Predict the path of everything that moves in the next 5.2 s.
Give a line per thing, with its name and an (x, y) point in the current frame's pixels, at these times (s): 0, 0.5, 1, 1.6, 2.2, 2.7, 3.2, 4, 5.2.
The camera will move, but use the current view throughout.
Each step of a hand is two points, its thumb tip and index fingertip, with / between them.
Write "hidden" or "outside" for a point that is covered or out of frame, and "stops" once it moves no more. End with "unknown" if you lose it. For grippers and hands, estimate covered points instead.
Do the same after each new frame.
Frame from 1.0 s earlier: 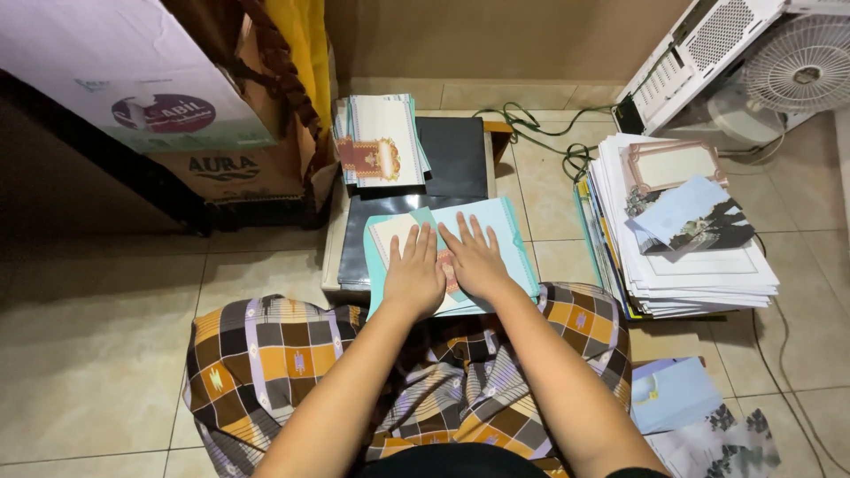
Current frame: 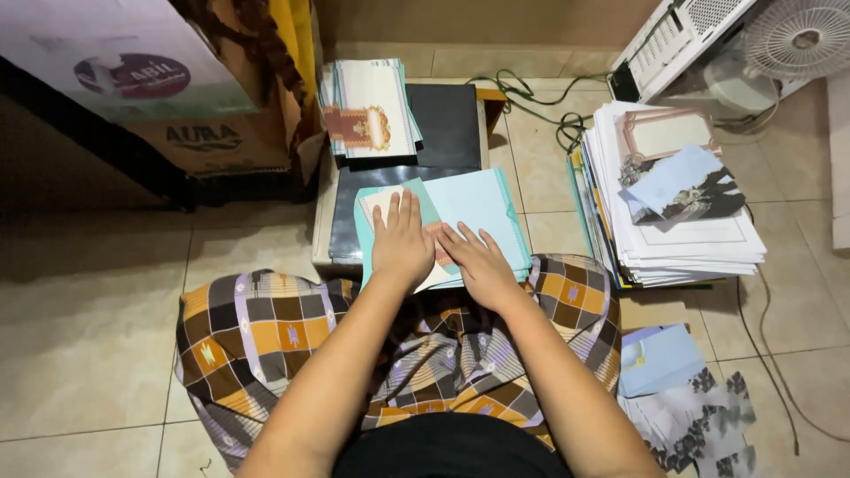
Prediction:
cream and teal folded invitation card: (409, 239) (412, 242) (409, 235) (408, 238) (412, 230) (416, 228) (422, 227) (421, 233) (423, 236)
left hand: (423, 232)/(414, 199) (431, 216)/(429, 189) (430, 239)/(427, 211) (421, 225)/(420, 195) (414, 219)/(417, 204) (431, 217)/(442, 200) (433, 222)/(445, 218) (435, 217)/(433, 197) (433, 215)/(432, 188)
right hand: (463, 257)/(436, 232) (457, 245)/(443, 218) (452, 234)/(438, 207) (445, 218)/(428, 190) (435, 266)/(446, 229) (463, 249)/(455, 222) (470, 230)/(461, 203) (462, 236)/(451, 215) (457, 250)/(443, 222)

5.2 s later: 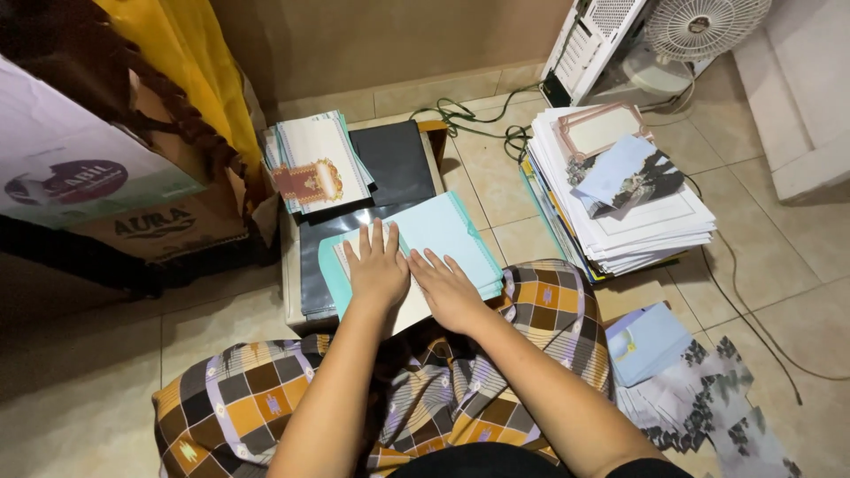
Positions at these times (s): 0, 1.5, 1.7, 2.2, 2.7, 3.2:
right hand: (426, 284)/(408, 259) (415, 254)/(404, 228) (410, 251)/(396, 224) (411, 245)/(387, 221) (425, 273)/(402, 251) (428, 280)/(413, 257)

